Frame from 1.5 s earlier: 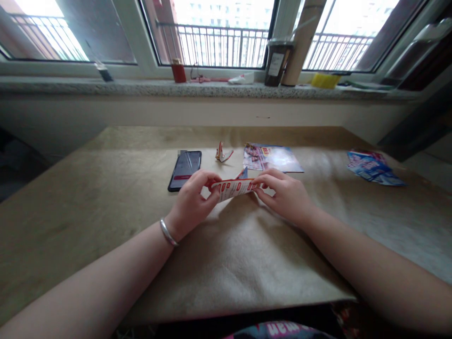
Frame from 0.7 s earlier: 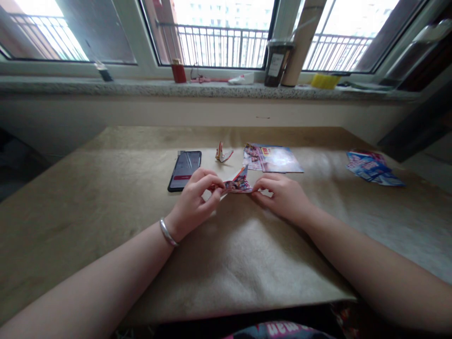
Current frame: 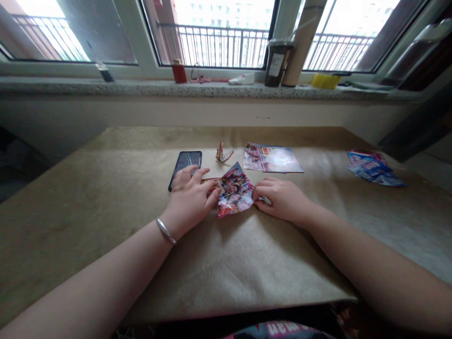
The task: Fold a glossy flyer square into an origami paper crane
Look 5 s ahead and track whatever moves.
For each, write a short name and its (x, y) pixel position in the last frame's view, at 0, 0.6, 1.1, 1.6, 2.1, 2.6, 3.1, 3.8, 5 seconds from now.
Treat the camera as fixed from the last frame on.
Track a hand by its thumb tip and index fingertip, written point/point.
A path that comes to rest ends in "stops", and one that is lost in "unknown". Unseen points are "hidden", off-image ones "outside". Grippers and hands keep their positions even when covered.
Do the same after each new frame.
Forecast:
glossy printed flyer square: (234, 191) (242, 196) (240, 195) (238, 194) (236, 192) stops
left hand: (220, 191)/(218, 184) (230, 207)/(237, 204) (231, 213)/(238, 211) (231, 217)/(243, 216) (233, 218)/(247, 216) (232, 218)/(246, 216) (233, 219)/(249, 215) (232, 221)/(250, 212) (235, 228)/(251, 212)
right hand: (258, 202)/(256, 203) (264, 196)/(262, 197) (264, 197)/(260, 197) (254, 200)/(252, 201) (250, 203)/(247, 203) (251, 203)/(248, 204) (253, 199)/(253, 200) (251, 196)/(249, 198) (253, 190)/(253, 191)

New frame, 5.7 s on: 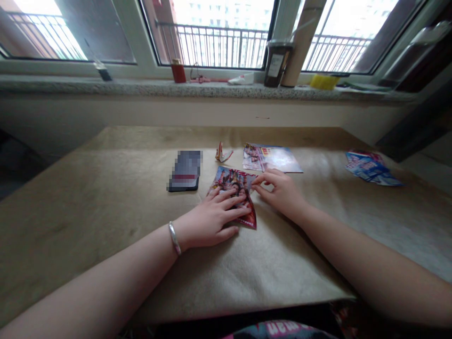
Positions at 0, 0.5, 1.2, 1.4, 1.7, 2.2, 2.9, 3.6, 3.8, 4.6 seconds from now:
left hand: (237, 230)/(253, 210) (238, 229)/(247, 208) (240, 227)/(247, 205) (240, 227)/(250, 208) (239, 228)/(253, 208) (238, 227)/(250, 205) (232, 207)/(241, 178) (232, 201)/(240, 197) (234, 201)/(242, 199) (242, 210)/(247, 209)
right hand: (255, 185)/(254, 188) (256, 189)/(256, 190) (254, 191)/(257, 193) (257, 186)/(259, 193) (261, 182)/(259, 192) (259, 186)/(264, 195) (254, 201)/(247, 200) (253, 208)/(244, 200) (252, 204)/(245, 199) (254, 197)/(248, 196)

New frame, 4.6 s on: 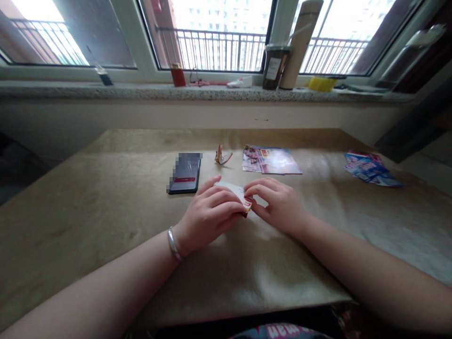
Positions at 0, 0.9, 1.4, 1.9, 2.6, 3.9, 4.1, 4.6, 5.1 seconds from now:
glossy printed flyer square: (235, 194) (243, 189) (244, 193) (242, 185) (240, 195) (233, 196) (233, 195) (233, 195) (233, 191)
left hand: (240, 213)/(245, 212) (235, 203)/(240, 194) (231, 200)/(237, 195) (231, 199)/(237, 196) (236, 211)/(243, 208) (237, 226)/(239, 215) (238, 223)/(241, 213) (239, 221)/(246, 213) (239, 217)/(244, 204)
right hand: (252, 200)/(246, 200) (258, 194)/(250, 191) (254, 200)/(250, 193) (253, 199)/(250, 194) (249, 203)/(244, 188) (256, 197)/(253, 199) (256, 196)/(252, 198) (253, 194)/(251, 196) (254, 203)/(255, 205)

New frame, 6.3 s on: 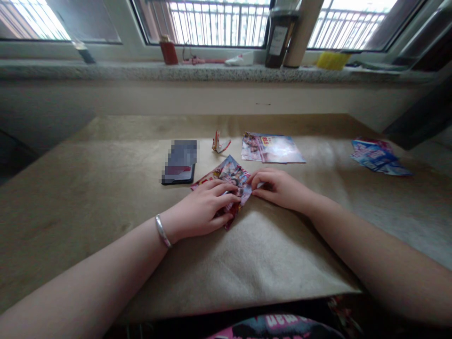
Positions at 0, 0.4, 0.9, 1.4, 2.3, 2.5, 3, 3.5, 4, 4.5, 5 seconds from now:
right hand: (252, 193)/(253, 193) (252, 189)/(251, 191) (252, 183)/(252, 182) (252, 180)/(253, 181) (252, 176)/(254, 171) (251, 175)/(256, 163) (253, 177)/(252, 175) (247, 187)/(246, 178) (249, 188)/(247, 183) (248, 190)/(248, 182) (248, 186)/(252, 186)

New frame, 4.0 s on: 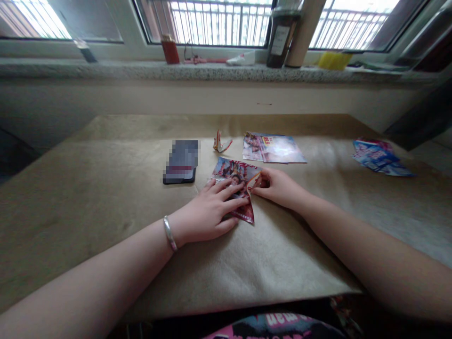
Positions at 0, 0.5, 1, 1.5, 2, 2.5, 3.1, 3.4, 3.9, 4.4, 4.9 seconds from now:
left hand: (236, 221)/(250, 202) (236, 221)/(249, 203) (237, 214)/(246, 198) (236, 212)/(239, 193) (230, 201)/(232, 184) (233, 203)/(229, 196) (237, 213)/(241, 191) (236, 214)/(239, 199) (237, 196)/(238, 196) (235, 193)/(236, 190) (231, 186)/(232, 186)
right hand: (251, 189)/(249, 184) (250, 191)/(250, 183) (250, 187)/(254, 188) (253, 191)/(260, 192) (254, 190)/(253, 192) (250, 193)/(249, 193) (248, 199)/(243, 195) (247, 199)/(243, 197) (244, 198)/(242, 192) (253, 190)/(249, 189) (257, 191)/(254, 187)

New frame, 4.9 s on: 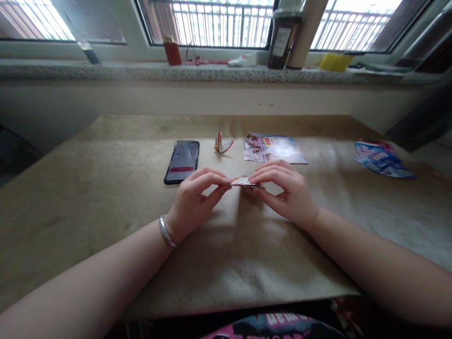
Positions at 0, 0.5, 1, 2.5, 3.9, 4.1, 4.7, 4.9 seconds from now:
left hand: (230, 186)/(231, 186) (229, 186)/(231, 187) (231, 191)/(231, 193) (236, 198)/(235, 200) (221, 183)/(230, 182) (224, 182)/(230, 185) (226, 189)/(236, 171) (232, 194)/(238, 179)
right hand: (256, 191)/(252, 187) (259, 186)/(256, 188) (254, 192)/(253, 192) (247, 196)/(245, 198) (256, 190)/(255, 191) (257, 188)/(254, 187) (256, 183)/(250, 171) (257, 188)/(251, 183)

